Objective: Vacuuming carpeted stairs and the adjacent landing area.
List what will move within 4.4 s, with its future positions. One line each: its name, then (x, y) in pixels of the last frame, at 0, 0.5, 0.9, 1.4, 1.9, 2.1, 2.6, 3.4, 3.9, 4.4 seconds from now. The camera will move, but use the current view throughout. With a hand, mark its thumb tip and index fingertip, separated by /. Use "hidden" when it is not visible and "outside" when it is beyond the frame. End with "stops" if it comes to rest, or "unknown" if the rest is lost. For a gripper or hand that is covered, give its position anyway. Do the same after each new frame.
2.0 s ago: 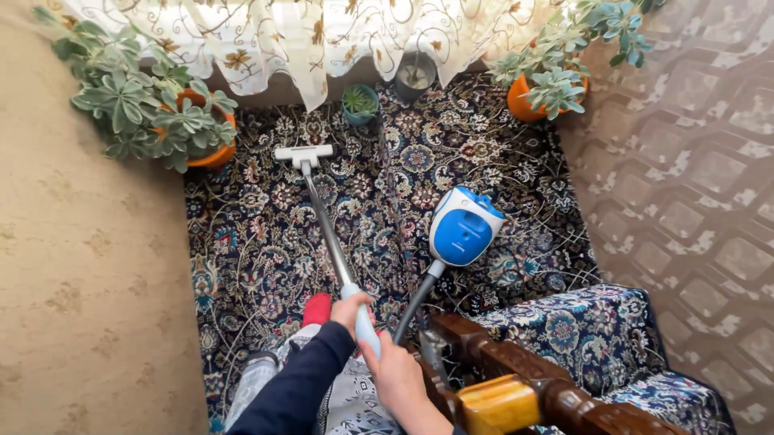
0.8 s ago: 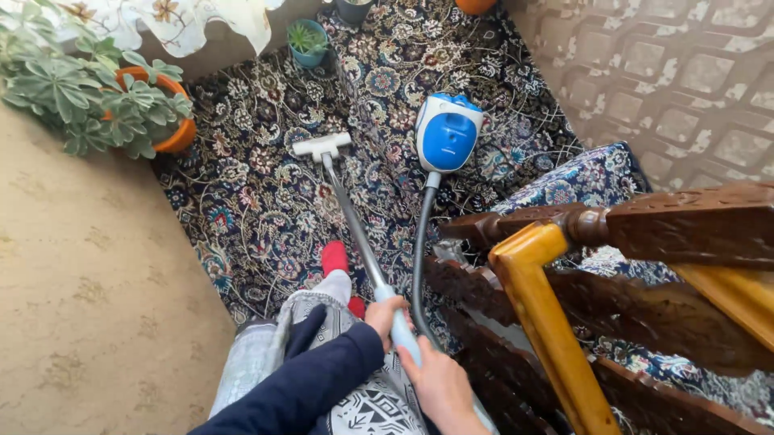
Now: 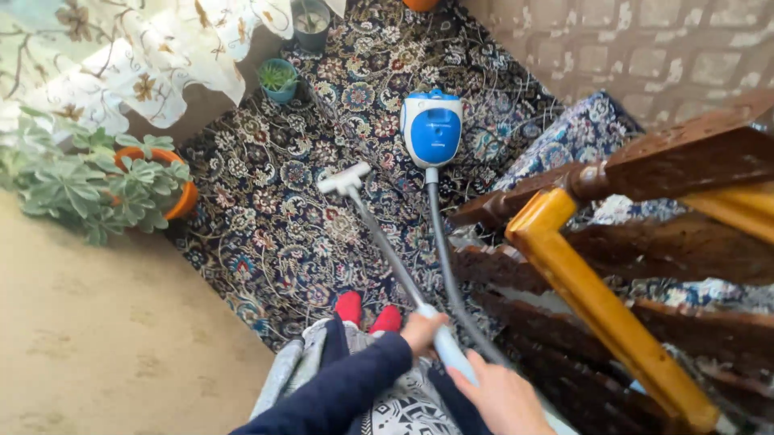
metal vacuum wand with white floor head and grey handle: (393, 260) (399, 265) (430, 276) (510, 322) (442, 258) (391, 231) (422, 270) (413, 339) (385, 361) (408, 434)
left hand: (445, 314)/(442, 321) (457, 327)/(455, 335) (465, 321)/(464, 327) (536, 345)/(533, 355) (458, 276)/(458, 285) (396, 248)/(395, 257) (423, 292)/(418, 299) (416, 346)/(404, 336) (316, 415)/(317, 400) outside/(303, 422)
right hand: (452, 370)/(467, 361) (469, 380)/(484, 373) (493, 387)/(508, 371) outside/(646, 429) (541, 355)/(543, 339) (455, 318)/(462, 302) (510, 386)/(504, 364) outside/(517, 429) outside/(455, 426) outside

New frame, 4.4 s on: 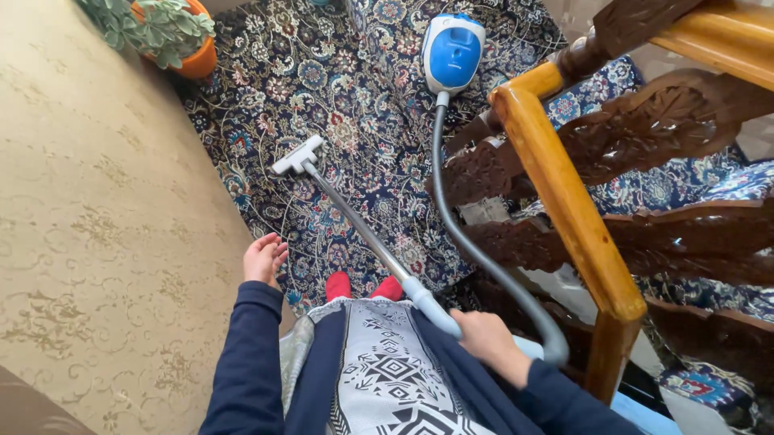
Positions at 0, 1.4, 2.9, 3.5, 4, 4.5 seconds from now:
metal vacuum wand with white floor head and grey handle: (365, 232) (397, 335) outside outside outside (455, 405)
left hand: (274, 245)/(274, 236) (424, 293)/(430, 296) outside (398, 408)/(401, 402) (415, 371)/(414, 366) (417, 363)/(423, 354)
right hand: (458, 334)/(457, 322) (572, 319)/(547, 320) outside outside outside (438, 370)/(450, 388)

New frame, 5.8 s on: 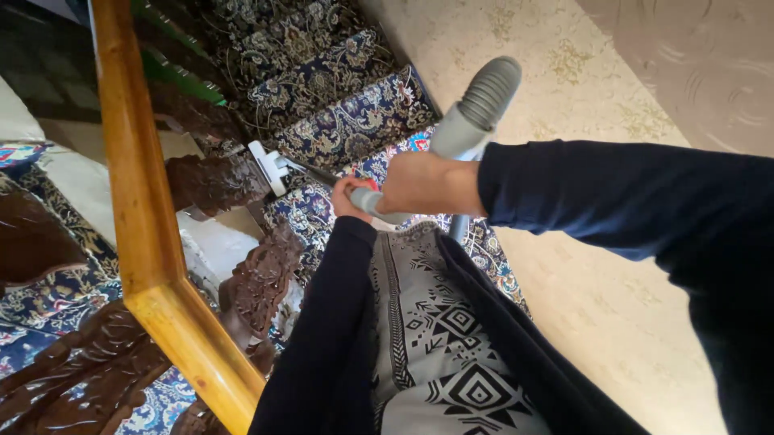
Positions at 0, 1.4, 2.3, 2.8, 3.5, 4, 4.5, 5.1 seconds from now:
metal vacuum wand with white floor head and grey handle: (334, 184) (478, 176) (449, 221) (498, 338) outside (409, 413) (421, 377) (421, 377)
blue and white vacuum cleaner canister: (422, 341) (422, 341) (422, 341) (422, 341) (422, 341) (422, 341) (419, 357) (420, 363)
left hand: (349, 177)/(350, 185) (503, 175)/(496, 183) (461, 224)/(459, 228) (450, 356)/(446, 358) (444, 429)/(438, 433) (515, 360)/(514, 361) (453, 333)/(454, 329) (448, 346)/(453, 344)
right hand: (408, 200)/(400, 204) (618, 227)/(569, 226) (550, 313)/(522, 292) outside outside outside (401, 396)/(403, 393) (423, 402)/(419, 392)

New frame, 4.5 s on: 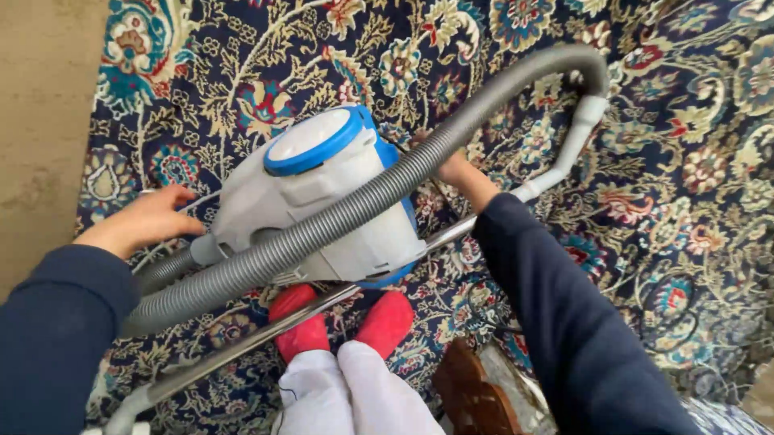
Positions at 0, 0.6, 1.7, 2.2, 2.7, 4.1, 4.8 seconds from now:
blue and white vacuum cleaner canister: (321, 199) (328, 163) (291, 109) (237, 107) (237, 107) hidden hidden
left hand: (200, 229)/(191, 197) (233, 218)/(218, 199) (149, 224)/(121, 185) unknown
right hand: (417, 161)/(408, 153) (397, 101)/(382, 113) (369, 58)/(414, 34) (487, 177)/(467, 174) outside outside outside

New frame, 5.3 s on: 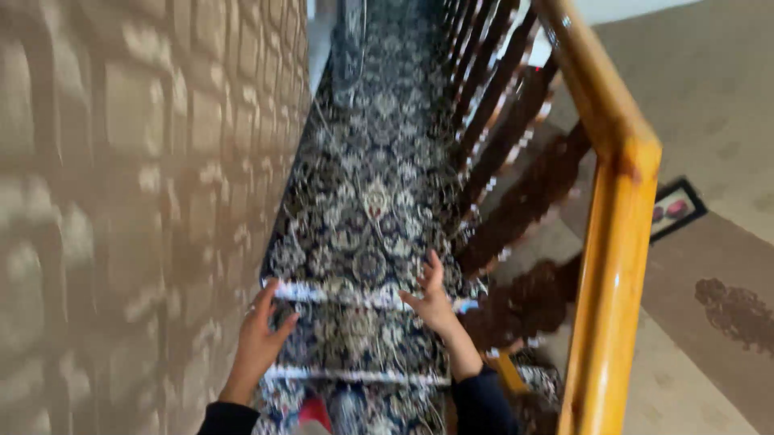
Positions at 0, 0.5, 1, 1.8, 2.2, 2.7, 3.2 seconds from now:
left hand: (297, 315)/(275, 280) (321, 229)/(300, 205) (339, 226)/(320, 202) (337, 220)/(325, 191) (343, 200)/(338, 169) (311, 154)/(307, 143) (380, 111)/(382, 108)
right hand: (404, 289)/(436, 250) (429, 237)/(459, 212) (421, 230)/(434, 211) (412, 272)/(412, 267) (436, 255)/(419, 264) (401, 237)/(408, 230) (411, 225)/(410, 222)

